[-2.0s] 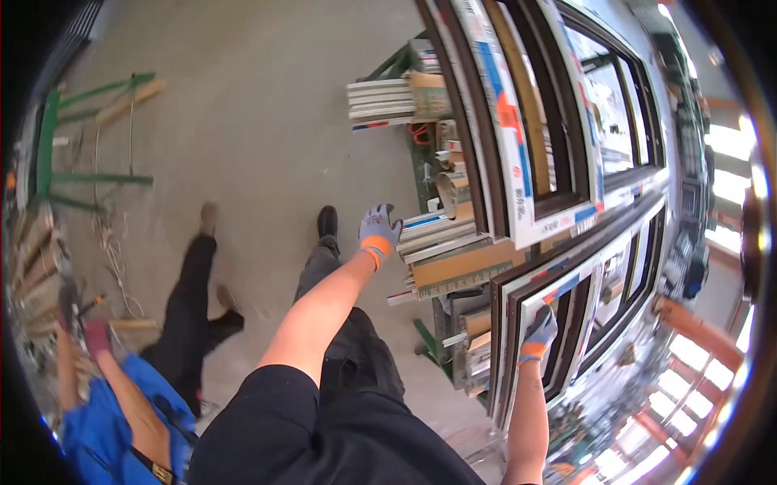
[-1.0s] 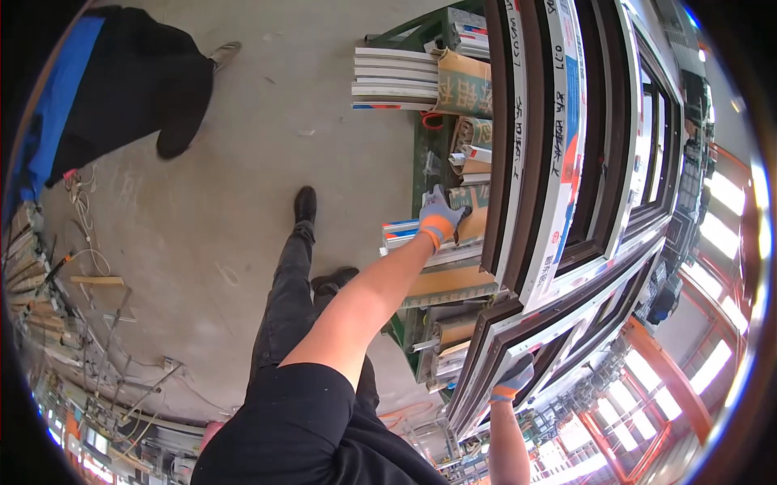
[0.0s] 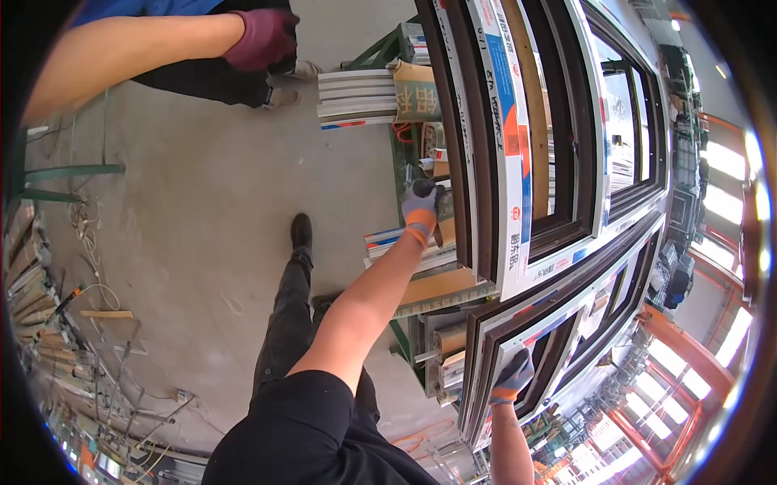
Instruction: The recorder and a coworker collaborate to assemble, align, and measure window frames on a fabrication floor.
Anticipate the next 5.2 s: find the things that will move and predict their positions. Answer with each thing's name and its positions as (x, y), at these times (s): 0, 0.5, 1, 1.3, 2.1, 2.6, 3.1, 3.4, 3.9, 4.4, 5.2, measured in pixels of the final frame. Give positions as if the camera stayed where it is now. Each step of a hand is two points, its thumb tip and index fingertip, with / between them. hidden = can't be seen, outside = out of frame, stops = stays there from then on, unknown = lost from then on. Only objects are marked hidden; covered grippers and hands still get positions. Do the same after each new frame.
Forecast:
short white aluminum strip: hidden (394, 209) (394, 224) (312, 297) (438, 430) (492, 427) (500, 411) (496, 400) (502, 402) (513, 413) (448, 385)
short white aluminum strip: hidden hidden hidden (326, 183) (532, 402) (500, 427) (499, 436) (501, 415) (504, 416) (501, 422) (478, 370)
left hand: (439, 190)/(429, 185) (342, 165)/(349, 159) (429, 151)/(417, 140) (289, 216)/(288, 226) (488, 392)/(490, 385) (545, 393)/(548, 385) (498, 417)/(506, 406) (499, 404)/(506, 388) (502, 406)/(510, 393) (506, 422)/(514, 410) (436, 402)/(442, 391)
right hand: (527, 350)/(510, 354) (520, 343)/(509, 341) (522, 342)/(508, 345) (510, 337)/(506, 333) (516, 401)/(513, 396) (476, 439)/(475, 432) (490, 436)/(487, 432) (495, 417)/(492, 412) (496, 418)/(493, 414) (487, 431)/(488, 428) (458, 371)/(459, 364)

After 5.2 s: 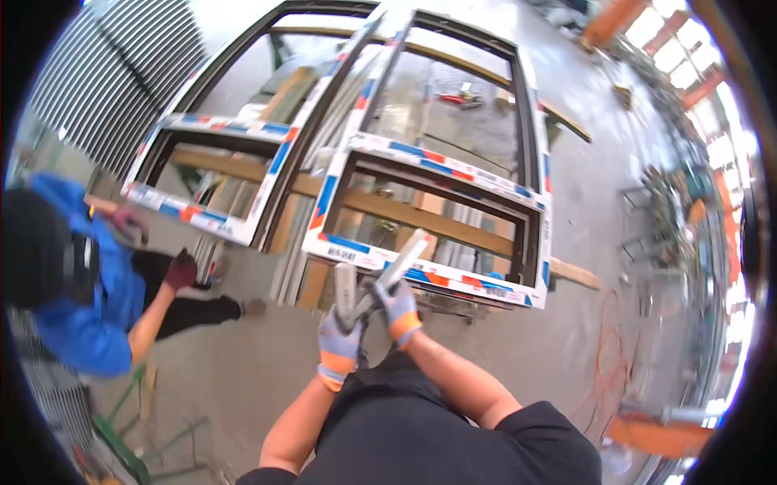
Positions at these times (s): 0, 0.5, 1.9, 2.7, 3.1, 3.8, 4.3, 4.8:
short white aluminum strip: (346, 301) (302, 294) (317, 282) (308, 266) (297, 216) (316, 196) (322, 192) (321, 190)
short white aluminum strip: (398, 267) (373, 196) (322, 269) (315, 258) (293, 210) (315, 187) stops
left hand: (360, 320)/(353, 308) (316, 307)/(307, 300) (309, 300)/(322, 293) (337, 320)/(326, 304) (311, 322)/(305, 319) (268, 275)/(265, 274) (290, 243)/(288, 240) (288, 252)/(281, 244)
right hand: (371, 286)/(380, 281) (359, 199)/(365, 211) (314, 289)/(317, 279) (305, 293)/(306, 281) (314, 209)/(303, 196) (326, 192)/(322, 178) stops

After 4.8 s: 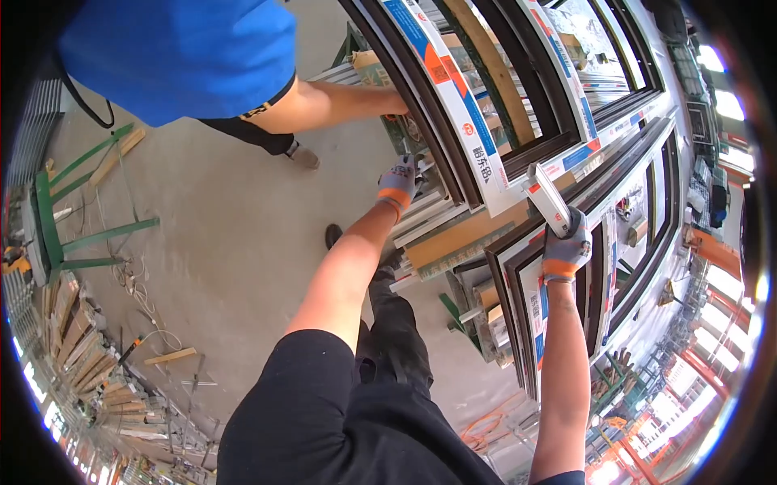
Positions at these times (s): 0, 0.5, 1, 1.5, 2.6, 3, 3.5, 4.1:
short white aluminum strip: (549, 209) (538, 200) (571, 296) (533, 352) (530, 356) (531, 352) (532, 351) (523, 396)
short white aluminum strip: (555, 202) (545, 193) (578, 295) (538, 346) (534, 351) (535, 347) (537, 346) (528, 392)
short white aluminum strip: hidden (374, 188) (519, 261) (552, 235) (554, 232) (561, 243) (561, 239) (532, 376)
left hand: (415, 175)/(412, 158) (357, 215)/(352, 206) (495, 290)/(492, 270) (541, 248)/(545, 223) (540, 250)/(538, 232) (538, 261)/(548, 240) (542, 260)/(542, 242) (526, 380)/(534, 372)
right hand: (556, 218)/(567, 207) (551, 220)/(564, 208) (568, 303)/(581, 301) (535, 359)/(553, 354) (533, 361)/(553, 355) (536, 360)/(552, 355) (536, 360)/(551, 355) (523, 404)/(535, 401)

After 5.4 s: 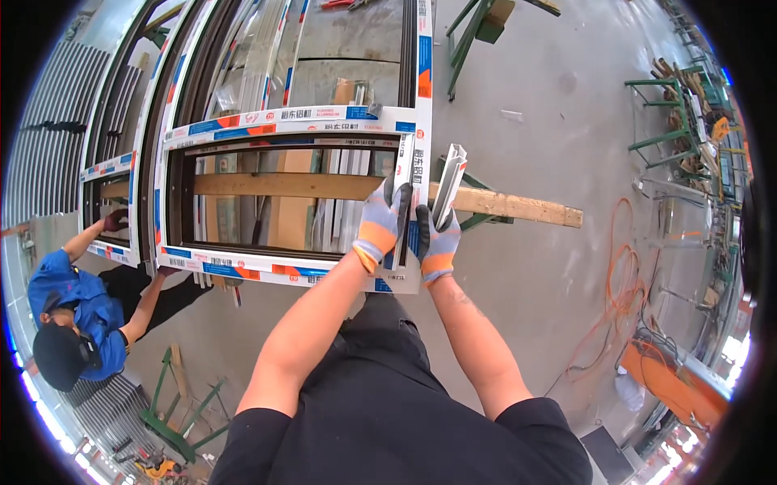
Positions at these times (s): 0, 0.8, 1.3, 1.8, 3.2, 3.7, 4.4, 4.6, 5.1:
short white aluminum strip: (446, 196) (443, 196) (446, 198) (442, 195) (441, 198) (431, 154) (412, 161) (399, 160) (395, 154)
short white aluminum strip: (453, 194) (450, 194) (453, 195) (450, 193) (448, 195) (437, 151) (418, 155) (405, 154) (401, 148)
left hand: (407, 186)/(405, 180) (407, 187)/(402, 181) (408, 186)/(405, 181) (399, 205)/(391, 186) (402, 196)/(395, 193) (410, 246)/(413, 237) (418, 249)/(418, 242) (415, 249)/(419, 239) (420, 249)/(410, 241)
right hand: (423, 205)/(426, 201) (417, 209)/(425, 205) (419, 210)/(428, 205) (417, 208)/(427, 203) (416, 211)/(426, 205) (406, 183)/(439, 172) (411, 185)/(443, 169) (412, 184)/(442, 166) (403, 186)/(436, 154)

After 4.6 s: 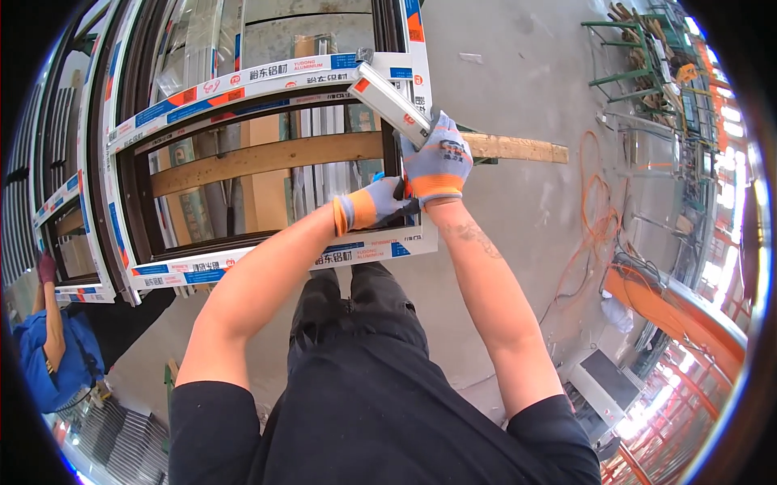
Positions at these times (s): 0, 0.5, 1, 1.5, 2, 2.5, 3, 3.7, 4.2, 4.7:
short white aluminum strip: (391, 110) (387, 105) (384, 102) (395, 107) (446, 101) (426, 82) (445, 81) (438, 97) (322, 180) (310, 210)
short white aluminum strip: (397, 103) (393, 97) (391, 94) (401, 99) (453, 99) (433, 79) (453, 76) (445, 90) (323, 172) (311, 202)
short white aluminum strip: (404, 160) (406, 163) (412, 168) (410, 171) (419, 157) (415, 148) (398, 158) stops
left hand: (419, 204)/(419, 193) (427, 204)/(411, 197) (427, 203)/(400, 180) (427, 202)/(401, 203) (422, 183)/(398, 166) (415, 160)/(391, 148) (422, 167)/(404, 155) (241, 300)/(237, 298) (196, 275)/(195, 277) (123, 254)/(122, 249)
right hand: (409, 135)/(439, 113) (400, 138)/(432, 101) (395, 134)/(427, 105) (402, 136)/(434, 112) (399, 126)/(430, 115) (395, 117)/(433, 106) (413, 105)/(440, 93) (435, 120)/(463, 107) (328, 195)/(338, 177) (333, 220)/(327, 200)

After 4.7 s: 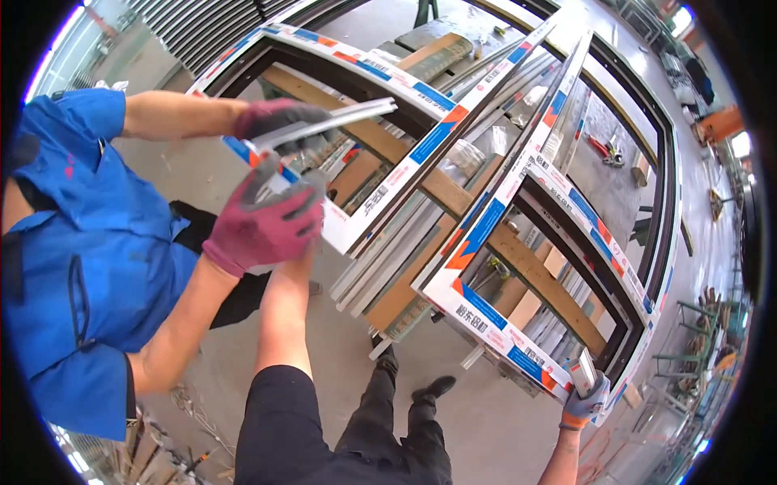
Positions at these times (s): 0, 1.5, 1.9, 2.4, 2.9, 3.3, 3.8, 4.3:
short white aluminum strip: (583, 373) (590, 391) (589, 390) (583, 380) (580, 372) (540, 480) outside outside
short white aluminum strip: (589, 370) (596, 388) (596, 386) (591, 375) (589, 366) (543, 481) outside outside
cardboard-wrapped bundle of strips: hidden hidden hidden (324, 331) (390, 391) (490, 471) outside (643, 456)
left hand: (329, 194)/(330, 189) (411, 213)/(423, 217) (403, 234)/(419, 229) (313, 348)/(312, 337) (367, 413)/(366, 398) outside/(467, 476) outside (637, 462)/(638, 450)
right hand: (591, 391)/(605, 379) (595, 396)/(605, 389) (594, 397)/(604, 388) (589, 392)/(605, 381) (583, 390)/(606, 380) outside outside outside

